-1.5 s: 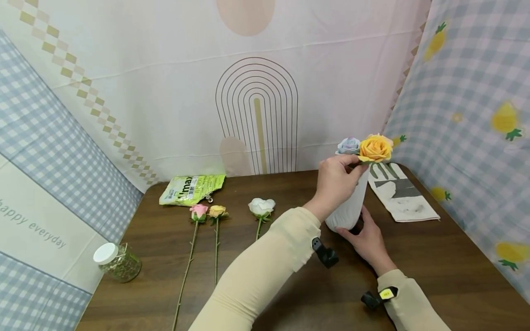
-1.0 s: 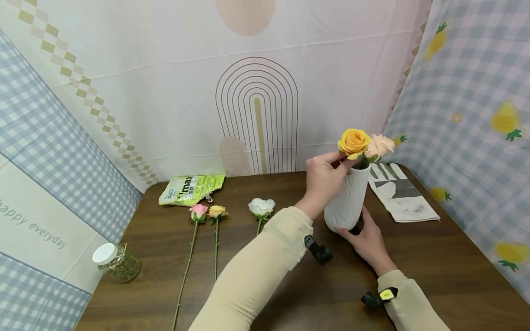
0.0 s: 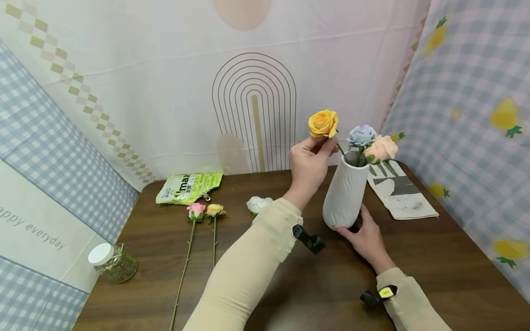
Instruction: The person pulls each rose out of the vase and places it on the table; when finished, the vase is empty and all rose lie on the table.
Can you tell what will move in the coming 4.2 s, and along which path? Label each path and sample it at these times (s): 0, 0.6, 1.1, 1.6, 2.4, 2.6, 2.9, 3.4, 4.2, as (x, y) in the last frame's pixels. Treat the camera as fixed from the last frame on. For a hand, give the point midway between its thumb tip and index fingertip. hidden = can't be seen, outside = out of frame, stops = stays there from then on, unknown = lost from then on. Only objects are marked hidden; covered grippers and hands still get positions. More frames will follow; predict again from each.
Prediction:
yellow rose: (324, 125) (259, 121) (194, 155) (208, 173) (281, 193) (282, 200) (279, 207) (261, 205) (260, 208)
white rose: (258, 204) (258, 204) (258, 204) (258, 204) (258, 204) (258, 204) (258, 204) (241, 206) (238, 207)
left hand: (338, 137) (285, 127) (221, 156) (231, 180) (286, 208) (287, 215) (283, 220) (266, 218) (263, 220)

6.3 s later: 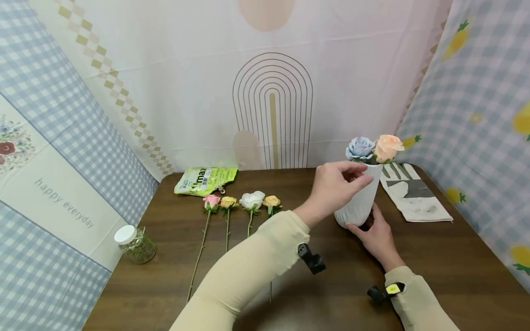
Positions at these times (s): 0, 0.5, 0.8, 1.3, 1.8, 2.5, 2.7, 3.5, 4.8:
peach rose: (388, 148) (388, 148) (393, 148) (397, 147) (404, 144) (383, 136) (372, 134) (364, 132) (236, 118)
left hand: (370, 172) (380, 161) (390, 163) (388, 162) (391, 158) (378, 152) (374, 152) (370, 148) (260, 134)

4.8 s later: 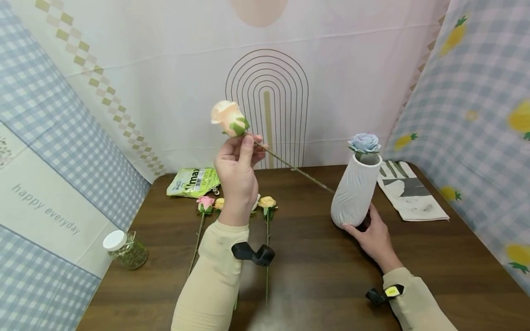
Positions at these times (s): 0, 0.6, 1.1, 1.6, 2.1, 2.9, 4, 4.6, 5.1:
peach rose: (229, 119) (282, 169) (292, 190) (291, 201) stops
left hand: (255, 135) (289, 187) (299, 206) (299, 216) (299, 216) (299, 216) (299, 217) (304, 203) (336, 158)

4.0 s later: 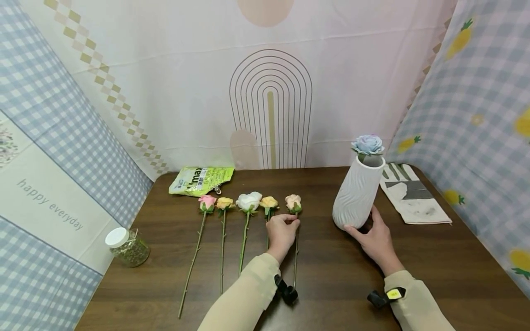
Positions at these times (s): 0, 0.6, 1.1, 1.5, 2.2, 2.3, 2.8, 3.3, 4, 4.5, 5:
light blue rose: (368, 145) (368, 145) (368, 145) (368, 145) (372, 146) (372, 145) (377, 140) (363, 129) (363, 125) (379, 115) (293, 85)
left hand: (301, 218) (306, 204) (338, 159) (363, 153) (373, 156) (373, 154) (372, 150) (366, 142) (365, 139) (375, 130) (308, 101)

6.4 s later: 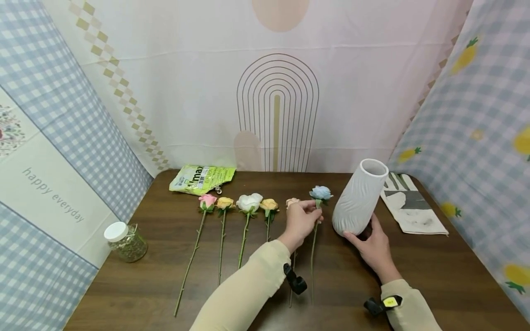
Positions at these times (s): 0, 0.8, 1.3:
light blue rose: (320, 194) (316, 208) (315, 206)
left hand: (323, 206) (319, 219) (317, 218)

